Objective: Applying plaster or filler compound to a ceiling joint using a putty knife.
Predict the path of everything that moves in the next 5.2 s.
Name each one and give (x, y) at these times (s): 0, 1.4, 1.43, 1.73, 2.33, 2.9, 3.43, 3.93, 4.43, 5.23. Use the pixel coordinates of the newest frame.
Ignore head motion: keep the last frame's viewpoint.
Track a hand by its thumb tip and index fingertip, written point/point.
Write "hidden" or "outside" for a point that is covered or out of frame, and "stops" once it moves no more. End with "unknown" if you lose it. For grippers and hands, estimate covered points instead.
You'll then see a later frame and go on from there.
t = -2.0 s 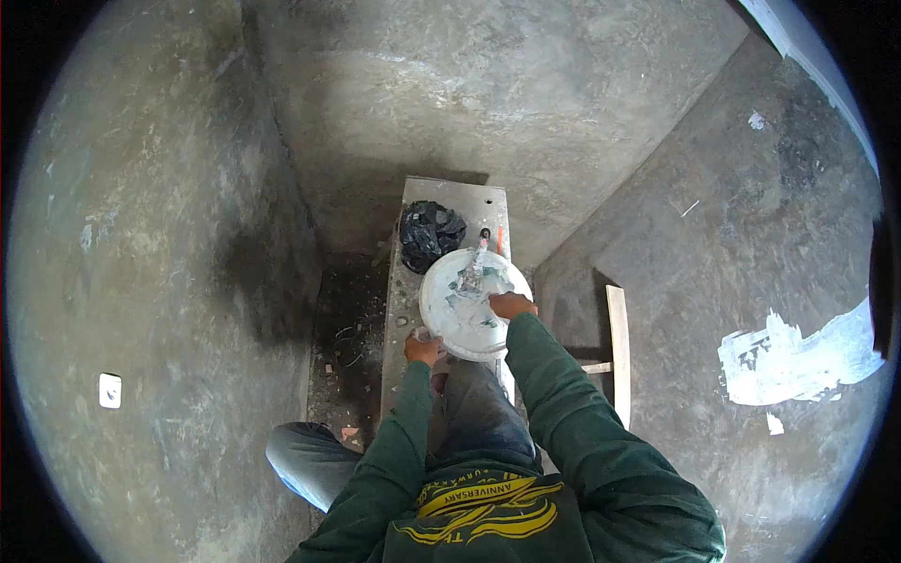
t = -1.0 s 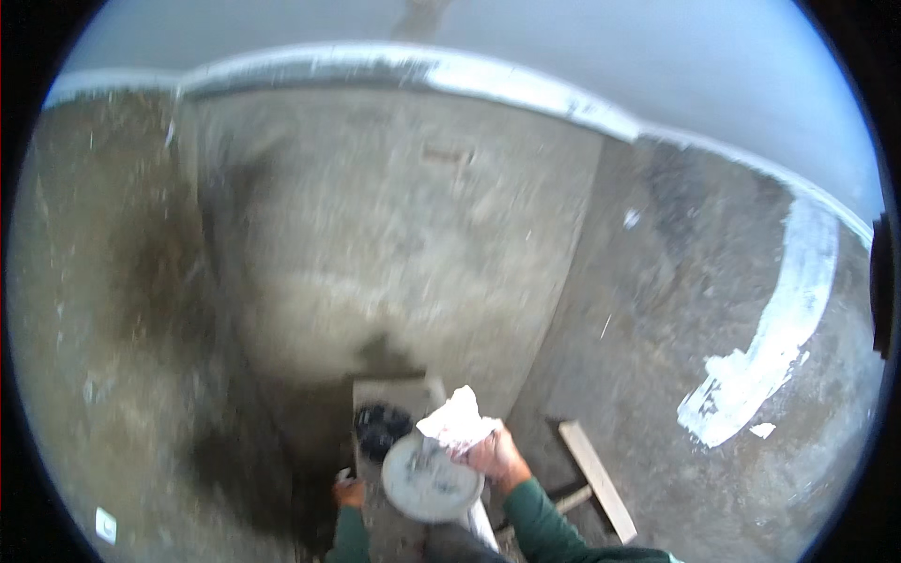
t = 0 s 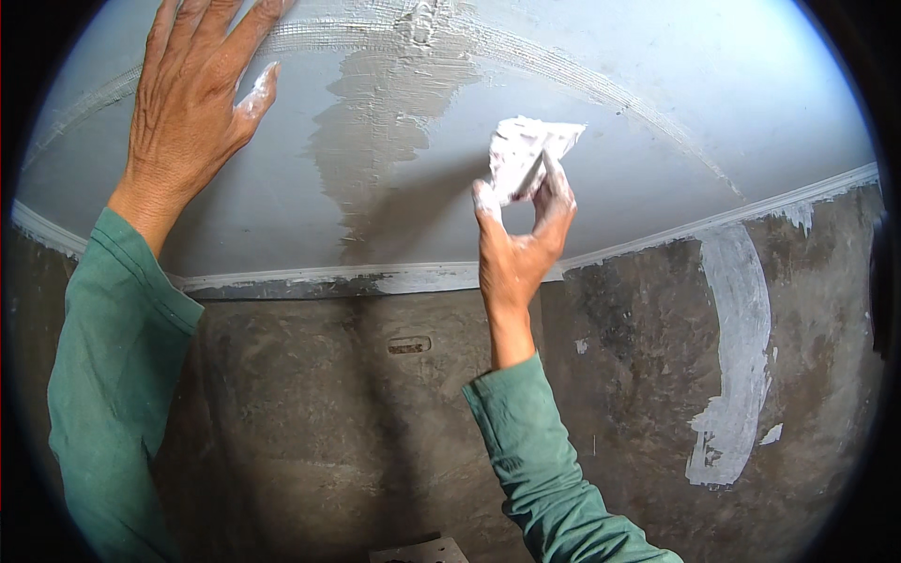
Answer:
white plastic scraper with red markings: (529, 156) (561, 110) (558, 109) (538, 139) (447, 135) (436, 98) (563, 102) (431, 103) (578, 134) (560, 150)
left hand: (239, 71)/outside (224, 84)/outside (226, 84)/outside (226, 85)/outside (221, 84)/outside (209, 88)/outside stops
right hand: (481, 191)/(546, 161) (511, 133)/(577, 119) (509, 134)/(575, 120) (495, 163)/(555, 137) (404, 166)/(479, 140) (387, 134)/(466, 113) (524, 106)/(573, 123) (375, 129)/(457, 118) (529, 153)/(595, 144) (521, 173)/(572, 152)

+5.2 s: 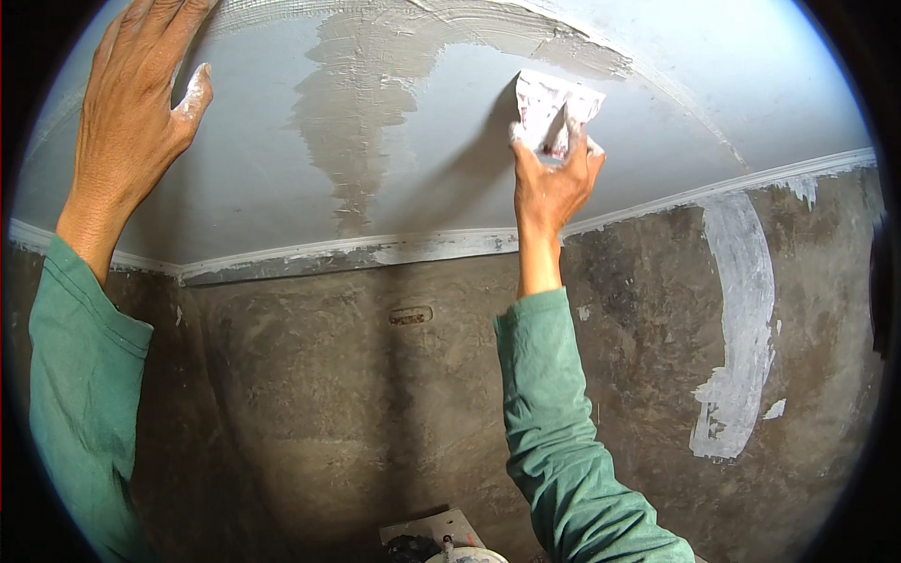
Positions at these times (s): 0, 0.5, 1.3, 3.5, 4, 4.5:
white plastic scraper with red markings: (555, 113) (601, 95) (545, 87) (630, 175) (637, 31) (637, 28)
right hand: (515, 138)/(567, 115) (560, 115)/(613, 100) (491, 112)/(566, 92) (646, 191)/(639, 182) (684, 32)/(672, 5) (680, 32)/outside

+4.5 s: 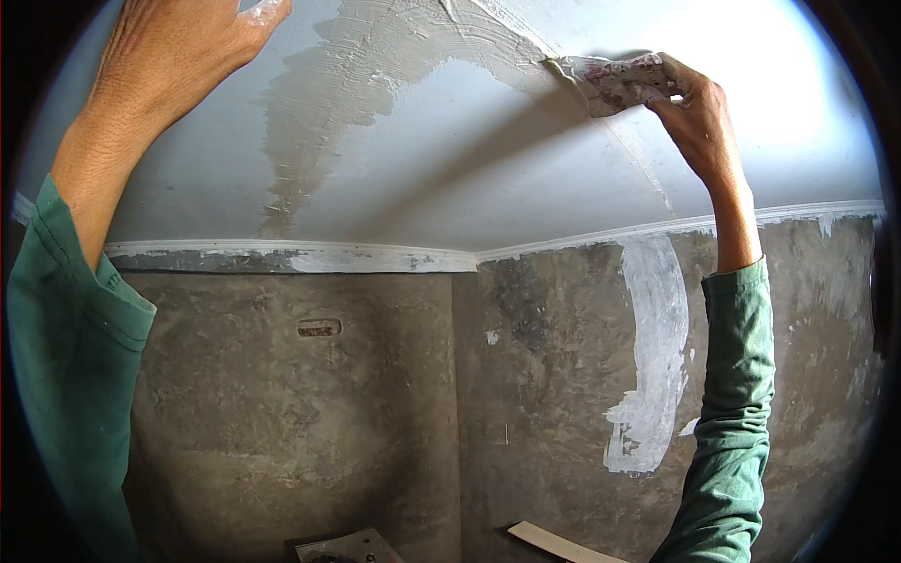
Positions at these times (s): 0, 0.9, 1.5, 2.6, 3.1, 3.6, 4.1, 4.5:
white plastic scraper with red markings: (614, 83) (594, 59) (593, 42) (641, 73) (652, 77) (661, 85) (634, 53) (583, 38)
right hand: (652, 94)/(646, 64) (633, 68)/(630, 32) (643, 50)/(642, 12) (666, 86)/(666, 61) (679, 96)/(684, 68) (689, 105)/(694, 80) (668, 65)/(674, 42) (629, 47)/(631, 7)

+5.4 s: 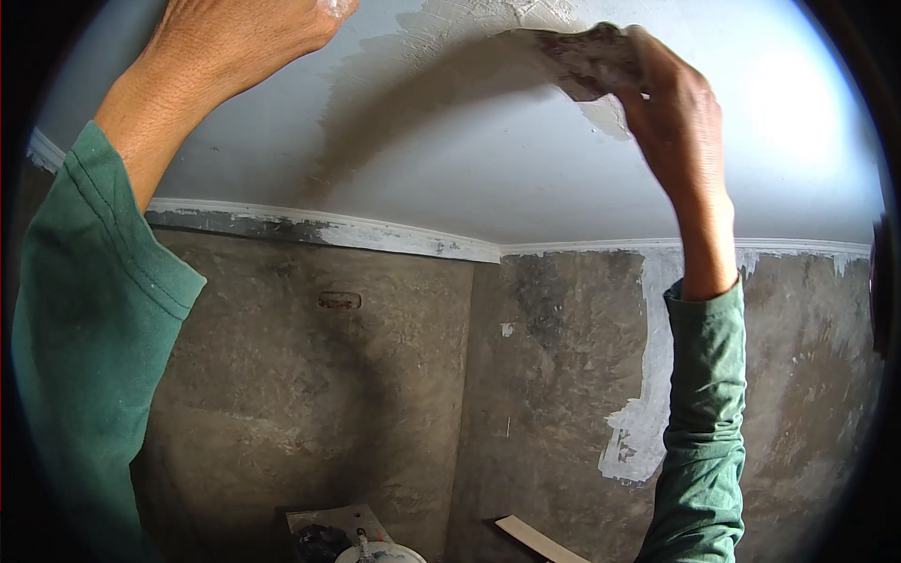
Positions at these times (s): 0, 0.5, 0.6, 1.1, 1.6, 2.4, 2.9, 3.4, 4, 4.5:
white plastic scraper with red markings: (591, 62) (664, 58) (634, 53) (645, 82) (638, 43) (707, 96) (681, 109) (608, 288) (368, 535) (368, 527)
right hand: (628, 75)/(627, 30) (694, 79)/(705, 48) (669, 72)/(676, 36) (676, 97)/(685, 74) (675, 48)/(686, 31) (729, 120)/(739, 99) (708, 131)/(719, 105) (626, 309)/(627, 300) (384, 549)/(377, 540) (395, 520)/(368, 528)

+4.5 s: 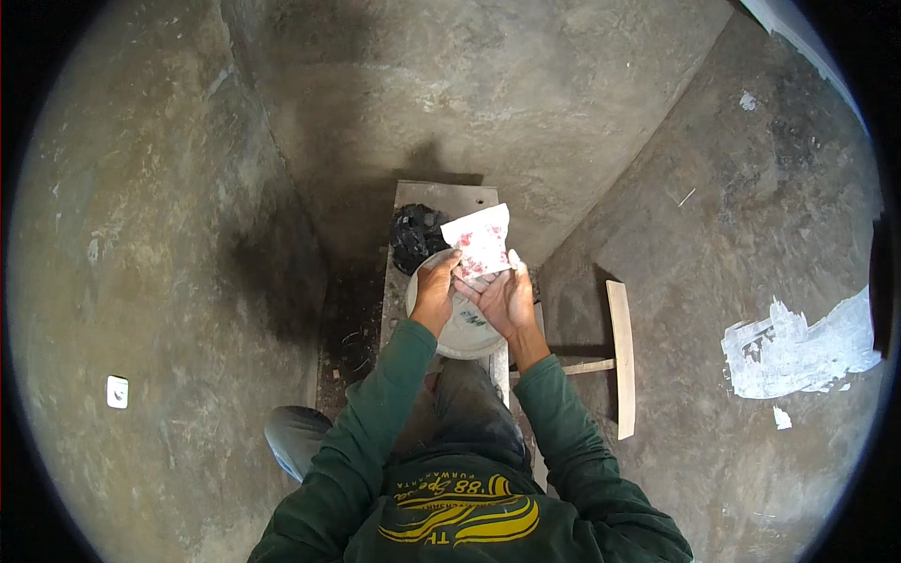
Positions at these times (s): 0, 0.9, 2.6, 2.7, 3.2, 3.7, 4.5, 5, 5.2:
white plastic scraper with red markings: (479, 242) (490, 309) (481, 305) (485, 312) (501, 261) hidden hidden hidden hidden
left hand: (457, 252)/(459, 248) (384, 339)/(385, 335) (399, 342)/(403, 340) (392, 345)/(394, 346) (361, 336)/(369, 326) (357, 318)/(361, 311) unknown
right hand: (518, 251)/(478, 244) (489, 287)/(497, 307) (488, 291)/(476, 298) (500, 294)/(481, 299) (530, 298)/(490, 255) unknown

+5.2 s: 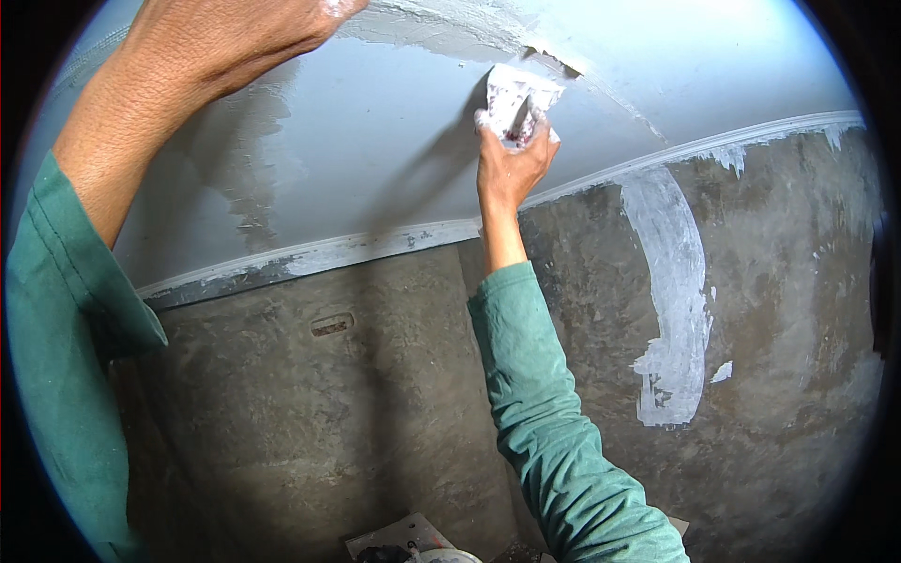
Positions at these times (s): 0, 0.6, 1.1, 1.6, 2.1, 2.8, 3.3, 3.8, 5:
white plastic scraper with red markings: (520, 103) (557, 93) (560, 93) (538, 90) (513, 100) (574, 108) (592, 65) (596, 49) (598, 14)
left hand: outside outside (388, 3)/outside (382, 3)/outside (378, 0)/outside (374, 7)/outside outside outside outside
right hand: (481, 120)/(536, 109) (526, 100)/(569, 98) (522, 99)/(571, 99) (492, 105)/(551, 98) (464, 114)/(526, 102) (582, 137)/(579, 123) (623, 70)/(620, 43) (620, 47)/(623, 24) (625, 16)/(625, 1)

